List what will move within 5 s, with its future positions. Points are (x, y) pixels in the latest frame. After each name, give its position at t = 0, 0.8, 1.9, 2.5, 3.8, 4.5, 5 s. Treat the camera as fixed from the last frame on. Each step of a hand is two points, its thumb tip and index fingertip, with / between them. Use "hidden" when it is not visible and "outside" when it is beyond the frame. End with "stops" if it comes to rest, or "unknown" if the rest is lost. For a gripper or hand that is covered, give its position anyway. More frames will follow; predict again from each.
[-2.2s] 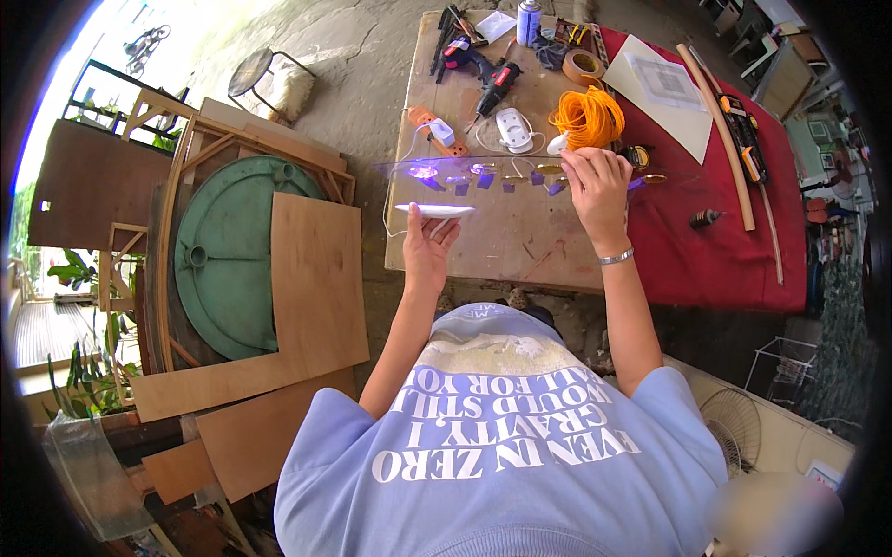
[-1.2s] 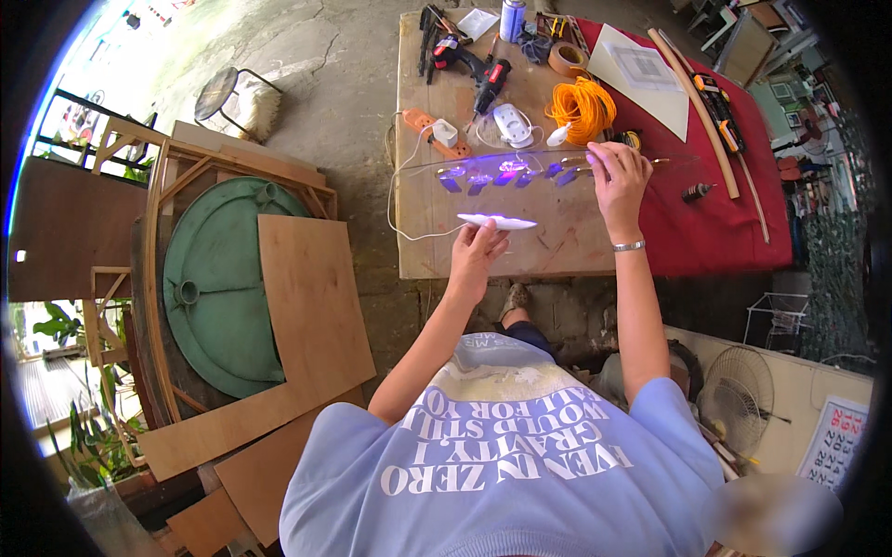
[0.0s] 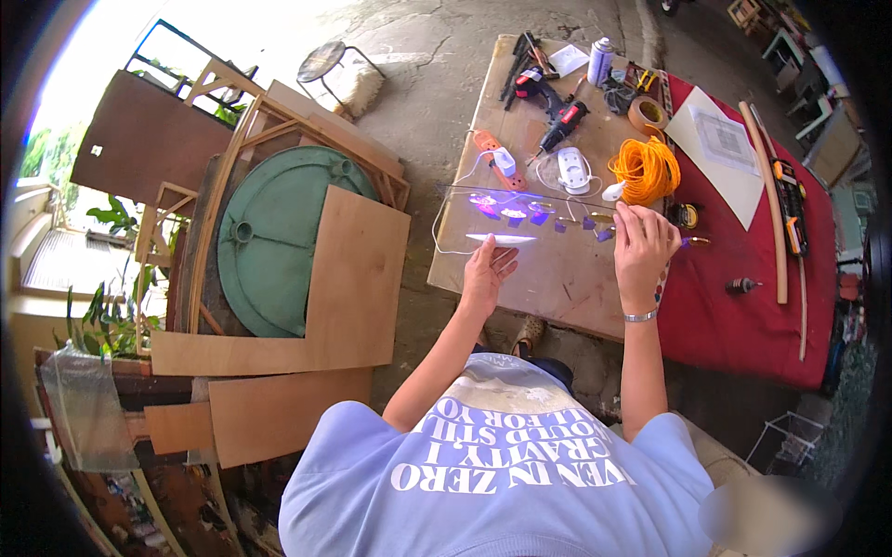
white corded UV lamp: (502, 240) (487, 223) stops
left hand: (489, 238)/(502, 240) (470, 222)/(486, 224) (469, 229)/(485, 228) stops

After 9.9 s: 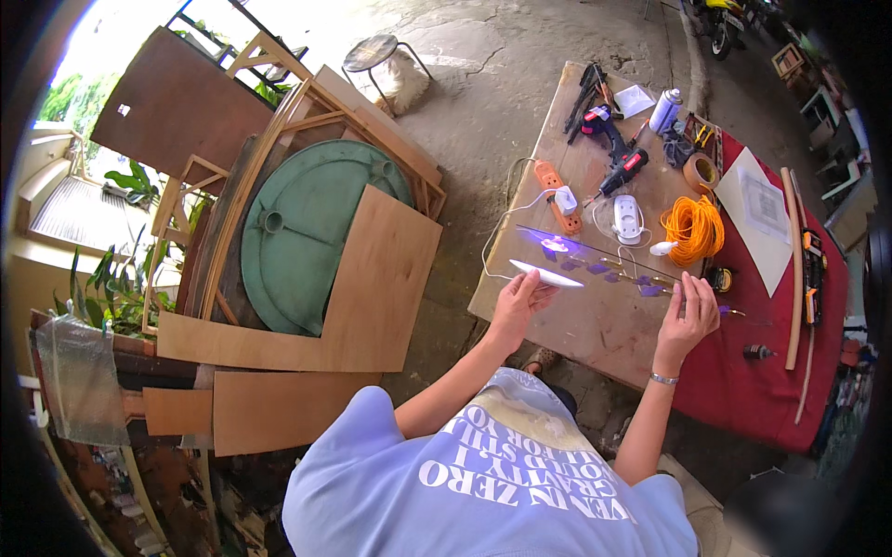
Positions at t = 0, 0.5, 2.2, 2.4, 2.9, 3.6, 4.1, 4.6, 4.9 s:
white corded UV lamp: (546, 274) (546, 278) (551, 268) (550, 268) (549, 270) (550, 269) (556, 282) (565, 280) (565, 282)
left hand: (532, 270)/(544, 275) (532, 273)/(542, 279) (535, 263)/(549, 268) (534, 263)/(549, 268) (533, 264)/(549, 269) (535, 263)/(547, 269) (543, 278)/(555, 281) (551, 276)/(563, 279) (551, 278)/(564, 281)

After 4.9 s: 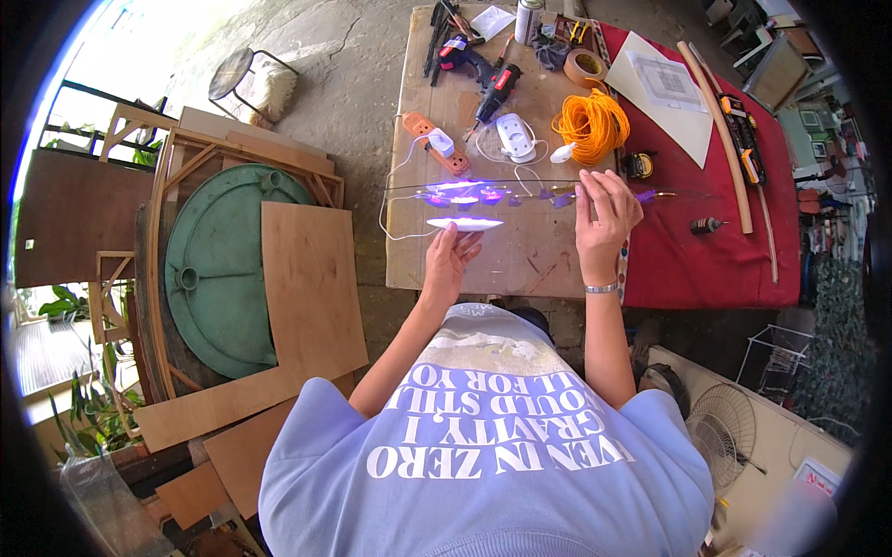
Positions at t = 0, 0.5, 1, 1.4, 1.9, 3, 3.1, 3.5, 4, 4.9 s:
right hand: (583, 189)/(585, 174) (582, 181)/(585, 165) (591, 171)/(594, 156) (587, 171)/(591, 156) (586, 174)/(587, 157) stops

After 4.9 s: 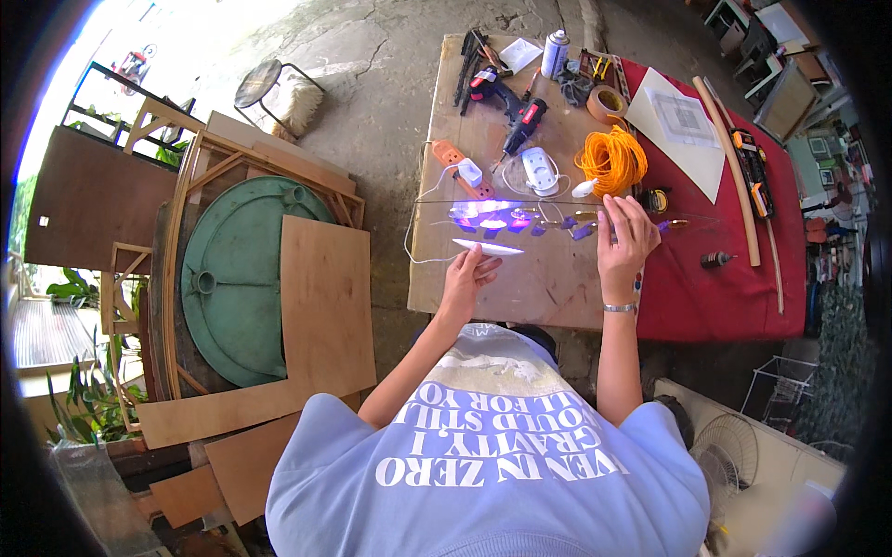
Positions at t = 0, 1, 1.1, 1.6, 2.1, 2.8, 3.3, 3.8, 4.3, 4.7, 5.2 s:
white corded UV lamp: (488, 248) (489, 246) (490, 246) (516, 240) (515, 236) (514, 242) (525, 247) (522, 241) (520, 244) stops
left hand: (474, 246)/(486, 250) (476, 245)/(487, 251) (477, 245)/(487, 251) (498, 240)/(512, 240) (497, 239)/(514, 236) (499, 243)/(514, 242) (512, 245)/(524, 244) (508, 241)/(521, 240) (506, 244)/(519, 242) (503, 246)/(518, 245) (501, 253)/(515, 247)

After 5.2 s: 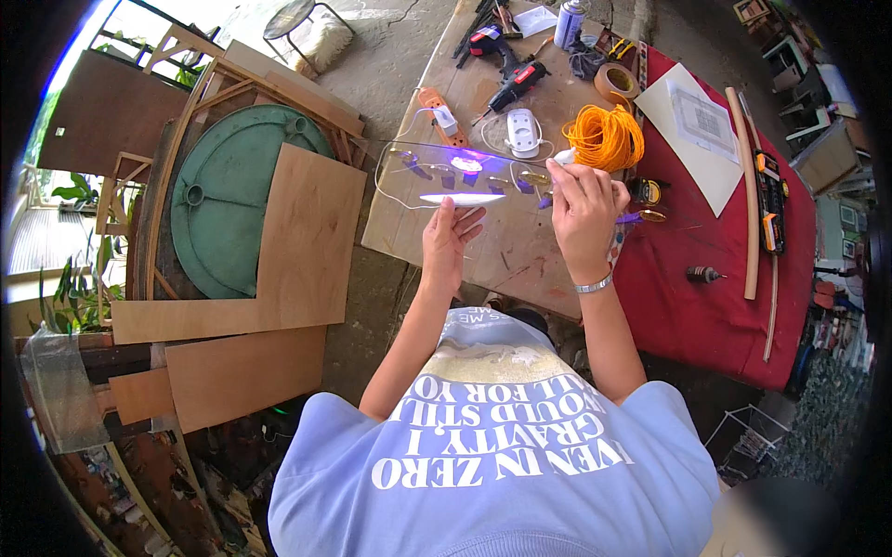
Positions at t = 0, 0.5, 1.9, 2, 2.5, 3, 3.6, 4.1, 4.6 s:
white corded UV lamp: (463, 199) (462, 196) (459, 194) (458, 195) (452, 199) (462, 199) (466, 195) (500, 205) (486, 211)
left hand: (442, 199)/(465, 198) (441, 195)/(464, 197) (438, 192)/(462, 196) (436, 195)/(461, 197) (430, 200)/(454, 203) (440, 195)/(461, 200) (447, 190)/(467, 196) (483, 203)/(497, 208) (468, 210)/(486, 213)

